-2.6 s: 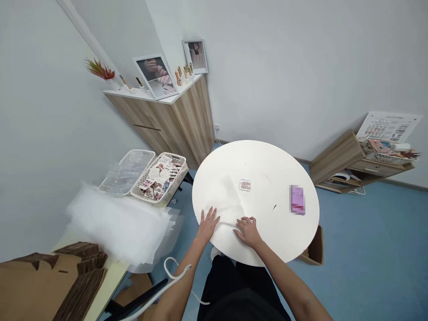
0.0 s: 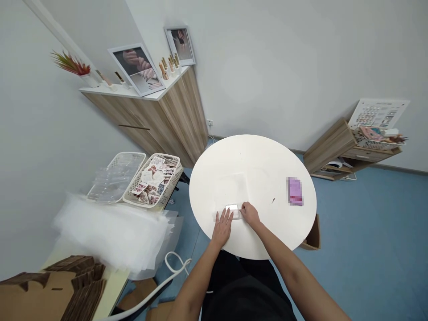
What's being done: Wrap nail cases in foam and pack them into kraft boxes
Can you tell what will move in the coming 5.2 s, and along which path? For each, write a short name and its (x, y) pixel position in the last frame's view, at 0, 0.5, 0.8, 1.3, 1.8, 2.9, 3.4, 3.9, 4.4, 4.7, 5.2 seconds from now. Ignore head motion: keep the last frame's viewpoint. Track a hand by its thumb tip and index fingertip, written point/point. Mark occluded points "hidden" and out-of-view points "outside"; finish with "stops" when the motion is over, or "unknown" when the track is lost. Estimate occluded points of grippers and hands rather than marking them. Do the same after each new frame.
left hand: (228, 225)/(235, 213) (227, 218)/(233, 208) (227, 208)/(228, 204) (226, 199)/(224, 196) (230, 217)/(233, 205) (231, 215)/(235, 203) (220, 214)/(219, 205) (222, 200)/(223, 202) (223, 200)/(225, 202) (231, 202)/(231, 198) (231, 206)/(236, 198)
right hand: (242, 210)/(241, 210) (241, 215)/(234, 211) (238, 207)/(234, 203) (236, 199)/(236, 195) (236, 218)/(232, 205) (245, 201)/(248, 200) (235, 215)/(231, 204) (236, 219)/(230, 204) (236, 219)/(230, 203) (237, 219)/(230, 203) (241, 208)/(233, 199)

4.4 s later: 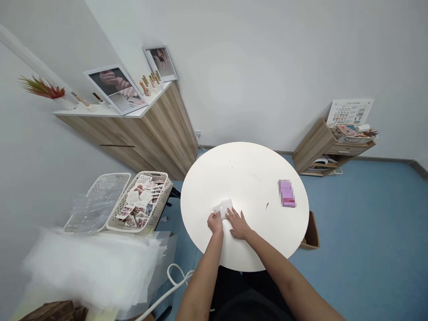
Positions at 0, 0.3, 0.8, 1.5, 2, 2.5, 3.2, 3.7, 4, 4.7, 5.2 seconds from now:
white foam wrap sheet: (224, 210) (226, 208) (227, 207) (225, 194) stops
brown kraft mailer box: outside outside outside outside outside outside outside outside outside (229, 199) (255, 216)
left hand: (217, 212)/(219, 214) (225, 214)/(225, 209) (225, 217)/(230, 209) (227, 204)/(228, 194) (222, 210)/(222, 198) outside/(118, 314) outside outside outside (223, 229)/(231, 217) (246, 240)/(253, 234)
right hand: (232, 231)/(225, 215) (233, 231)/(225, 214) (236, 219)/(227, 210) (227, 189)/(228, 187) (223, 183)/(224, 182) (144, 248)/(143, 241) outside outside outside (246, 212)/(232, 208) (264, 238)/(255, 231)

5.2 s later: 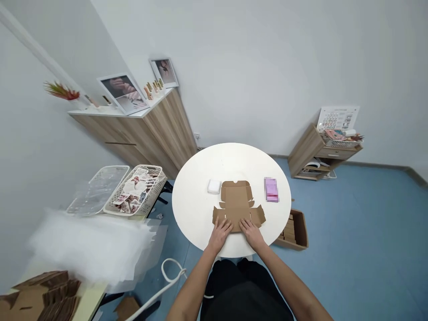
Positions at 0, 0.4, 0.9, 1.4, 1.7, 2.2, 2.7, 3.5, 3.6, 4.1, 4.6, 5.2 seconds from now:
left hand: (228, 230)/(234, 225) (227, 233)/(232, 229) (235, 227)/(239, 227) (235, 226)/(238, 229) (237, 224)/(240, 211) (237, 225)/(238, 206) (237, 226)/(238, 207) (236, 233)/(237, 211) (235, 232)/(237, 210) unknown
right hand: (245, 229)/(237, 223) (242, 231)/(240, 233) (250, 204)/(249, 203) (247, 202)/(247, 200) (248, 205)/(246, 204) (247, 211)/(246, 205) (249, 223)/(247, 224) (252, 222)/(247, 217) (251, 222)/(246, 218) (262, 214)/(258, 221) (245, 221)/(248, 222) (242, 229)/(244, 210)

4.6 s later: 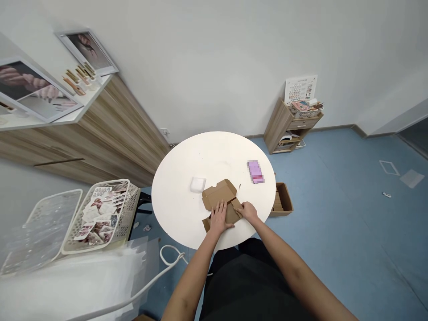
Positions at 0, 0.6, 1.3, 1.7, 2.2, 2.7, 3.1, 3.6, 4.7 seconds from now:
white foam wrap sheet: (197, 184) (197, 184) (197, 184) (197, 184) (197, 184) (197, 184) (197, 184) (197, 184) (228, 191)
brown kraft mailer box: (222, 203) (229, 201) (229, 201) (229, 201) (230, 201) (230, 201) (229, 196) (224, 185) (226, 182)
left hand: (233, 226)/(228, 201) (232, 225)/(234, 200) (209, 213)/(209, 205) (214, 224)/(213, 204) (220, 216)/(215, 198) (220, 209)/(218, 209) (217, 203)/(216, 203) (197, 184)/(190, 183) (225, 191)/(223, 189)
right hand: (238, 209)/(240, 209) (237, 218)/(235, 199) (238, 224)/(232, 199) stops

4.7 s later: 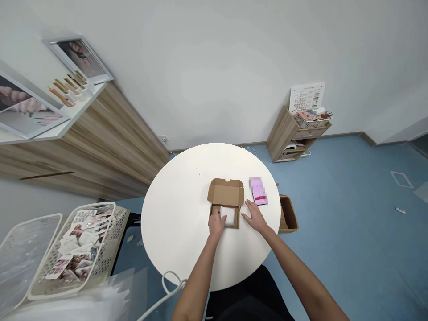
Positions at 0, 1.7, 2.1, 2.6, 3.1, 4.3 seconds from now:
brown kraft mailer box: (225, 204) (227, 226) (229, 232) (226, 228) (223, 229) (224, 235)
left hand: (224, 216)/(222, 213) (216, 241)/(214, 224) (218, 251)/(216, 233) (209, 229)/(210, 224) (206, 224)/(206, 229) (210, 245)/(212, 230)
right hand: (243, 213)/(244, 201) (249, 233)/(239, 218) (250, 244)/(241, 226) (242, 220)/(237, 214) (235, 222)/(236, 222) (242, 240)/(234, 226)

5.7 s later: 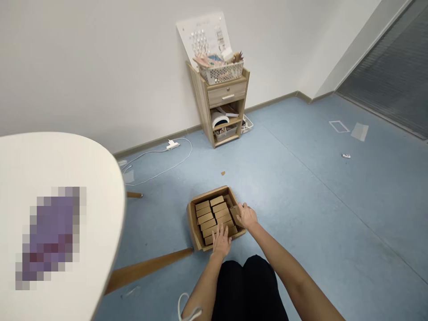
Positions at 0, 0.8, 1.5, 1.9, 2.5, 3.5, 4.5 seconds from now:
brown kraft mailer box: (236, 216) (237, 222) (231, 227) hidden hidden hidden hidden
left hand: (229, 238)/(228, 227) (230, 231)/(227, 223) (199, 256)/(208, 236) outside unknown
right hand: (239, 215)/(238, 208) (230, 223)/(229, 218) (236, 238)/(233, 235) (182, 293)/(178, 284) unknown

